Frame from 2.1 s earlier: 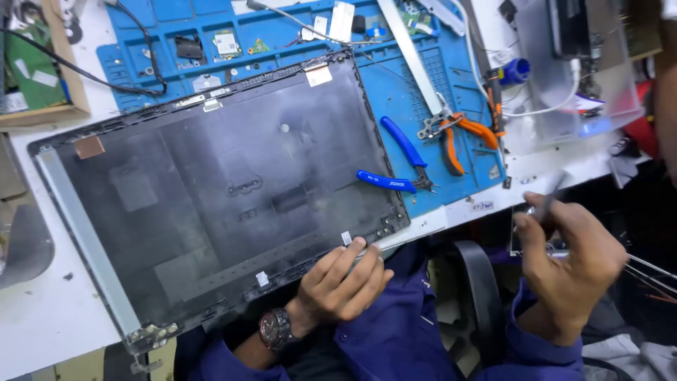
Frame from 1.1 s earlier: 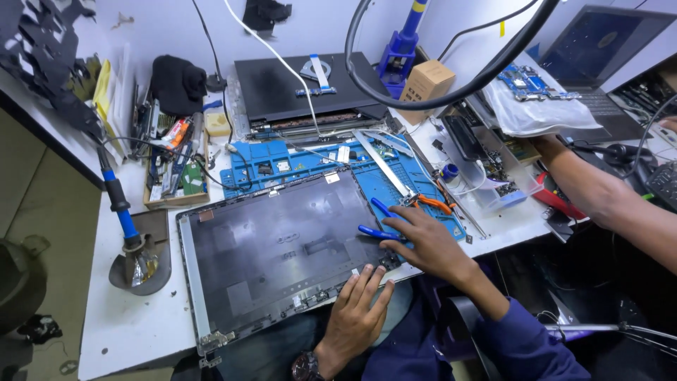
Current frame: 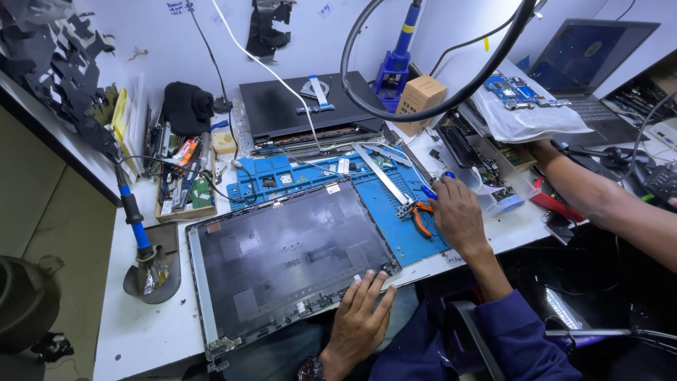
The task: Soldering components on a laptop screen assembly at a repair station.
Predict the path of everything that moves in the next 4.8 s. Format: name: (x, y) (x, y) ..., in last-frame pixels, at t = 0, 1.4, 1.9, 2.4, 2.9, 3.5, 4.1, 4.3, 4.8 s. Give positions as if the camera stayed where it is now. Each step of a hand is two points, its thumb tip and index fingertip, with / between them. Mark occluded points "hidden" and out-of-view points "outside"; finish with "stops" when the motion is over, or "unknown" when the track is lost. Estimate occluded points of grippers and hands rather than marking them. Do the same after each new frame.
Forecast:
long silver hinge bracket: (383, 178) (370, 226) stops
left hand: (389, 306)/(396, 286) (362, 163)/(356, 171) (340, 172)/(348, 171) (340, 178)/(350, 173) (347, 178)/(348, 172) stops
right hand: (429, 200)/(433, 189) (405, 274)/(402, 268) (400, 273)/(399, 268) (401, 275)/(396, 266) (399, 275)/(396, 265) stops

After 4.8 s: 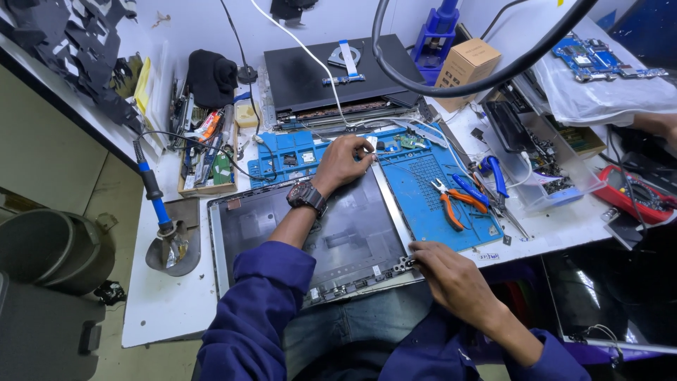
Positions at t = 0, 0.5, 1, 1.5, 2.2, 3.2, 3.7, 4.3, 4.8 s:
left hand: (373, 156)/(373, 154) (367, 154)/(374, 153) (370, 157)/(374, 154) (371, 159)/(374, 152) (371, 158)/(373, 154) (401, 279)/(403, 262) (394, 258)/(396, 256) (399, 258)/(402, 255) (394, 255)/(400, 252)
right hand: (417, 267)/(412, 258) (412, 266)/(412, 260) (424, 264)/(423, 257) (418, 263)/(421, 261) (420, 265)/(408, 258) (431, 269)/(409, 263) (416, 258)/(416, 255) (412, 248)/(415, 255) (415, 250)/(415, 254)

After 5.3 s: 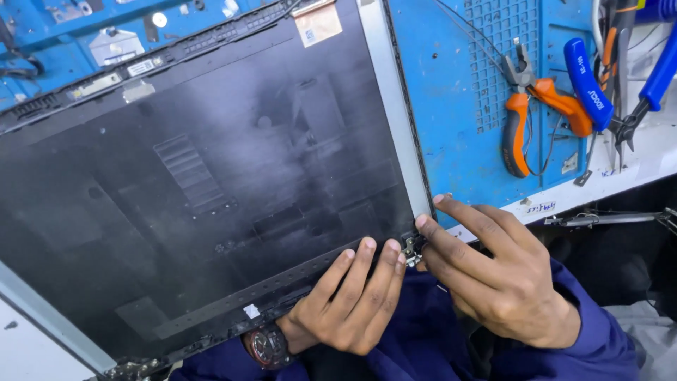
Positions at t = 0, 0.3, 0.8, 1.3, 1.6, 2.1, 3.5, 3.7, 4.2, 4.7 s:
long silver hinge bracket: (399, 114) (397, 108) (400, 107) (401, 111) (402, 117) (397, 133) (393, 149) (394, 147) (395, 146) (400, 137)
left hand: (398, 272)/(403, 253) (400, 266)/(405, 253) (401, 268)/(405, 257) (396, 261)/(403, 251) (394, 266)/(401, 251) (384, 286)/(391, 256) (366, 306)/(374, 270) (369, 300)/(374, 271) (364, 304)/(374, 269) (366, 293)/(372, 268)
right hand: (425, 254)/(424, 251) (423, 255)/(430, 251) (424, 252)/(431, 248) (434, 255)/(422, 241) (430, 263)/(415, 245) (415, 266)/(411, 254) (414, 280)/(420, 264) (421, 282)/(423, 268) (407, 273)/(421, 251) (413, 257)/(456, 234)

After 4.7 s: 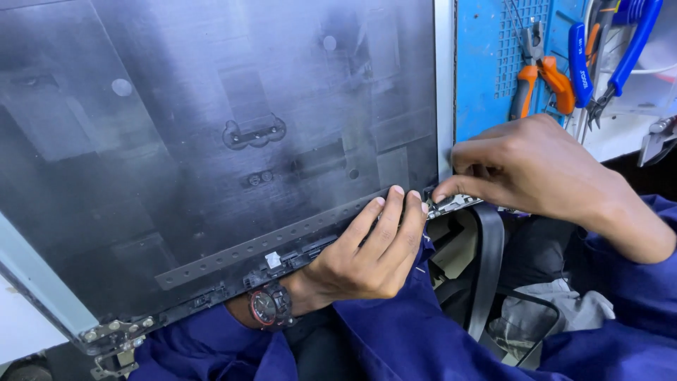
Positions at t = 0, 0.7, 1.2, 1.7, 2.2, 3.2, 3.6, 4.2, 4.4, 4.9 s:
long silver hinge bracket: (444, 83) (440, 69) (448, 87) (452, 84) (451, 70) (456, 66) (459, 69) (453, 66) (458, 70) (479, 71)
left hand: (422, 222)/(422, 202) (413, 210)/(409, 192) (434, 229)/(428, 231) (454, 246)/(451, 216) (457, 210)/(433, 228) (453, 205)/(434, 217) (448, 209)/(439, 204) (453, 208)/(442, 194) (447, 190)/(435, 176) (427, 205)/(431, 192)
right hand: (440, 204)/(479, 182) (444, 193)/(470, 190) (471, 186)/(475, 169) (452, 230)/(466, 203) (469, 214)/(472, 214) (470, 206)/(462, 201) (471, 214)/(464, 210) (464, 203)/(457, 204) (472, 206)/(463, 209) (492, 251)/(489, 218)

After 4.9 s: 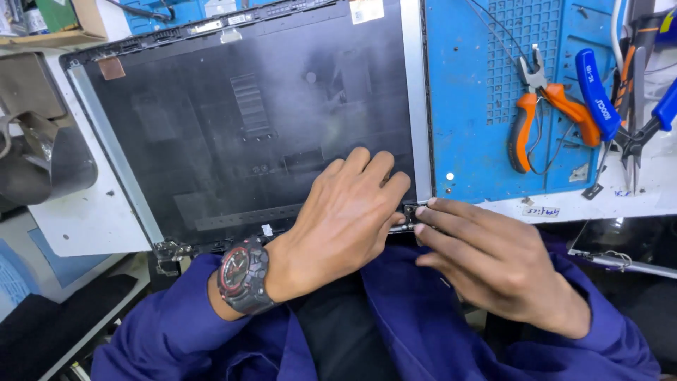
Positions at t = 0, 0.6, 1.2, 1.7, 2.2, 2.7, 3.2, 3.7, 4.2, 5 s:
long silver hinge bracket: (418, 101) (411, 83) (408, 91) (389, 120) (380, 117) (381, 120) (387, 125) (382, 126) (392, 112) (407, 102)
left hand: (394, 215)/(385, 201) (370, 201)/(374, 203) (366, 208)/(373, 208) (358, 206)/(375, 216) (356, 241)/(359, 214) (358, 231)/(358, 210) (357, 230)/(359, 206) (359, 231)/(361, 205) (370, 224)/(377, 204) (389, 220)/(397, 209)
right hand: (417, 262)/(417, 231) (408, 206)/(438, 201) (431, 206)/(434, 209) (409, 220)/(415, 211) (395, 240)/(395, 224) (394, 227)/(396, 220) (403, 225)/(406, 223) (399, 224)/(397, 217) (404, 223)/(405, 210) (420, 267)/(415, 231)

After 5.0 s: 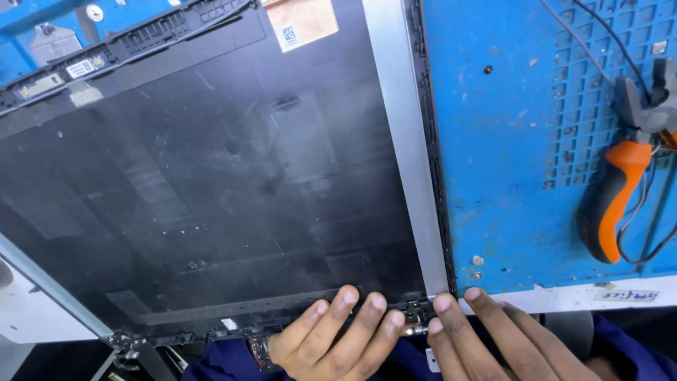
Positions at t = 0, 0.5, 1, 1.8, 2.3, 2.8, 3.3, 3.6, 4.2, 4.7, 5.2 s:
long silver hinge bracket: (408, 143) (402, 147) (402, 151) (443, 167) (632, 176) (642, 89) outside stops
left hand: (390, 323)/(400, 313) (401, 327)/(401, 313) (402, 329)/(399, 317) (426, 334)/(371, 360) (404, 355)/(371, 352) (388, 373)/(363, 363) outside outside (389, 286)/(393, 279) outside (334, 376)/(329, 380)
right hand: (439, 380)/(430, 327) (429, 347)/(430, 322) (442, 379)/(433, 331) outside/(459, 361) (582, 361)/(576, 340) (656, 291)/(618, 276) outside outside outside unknown

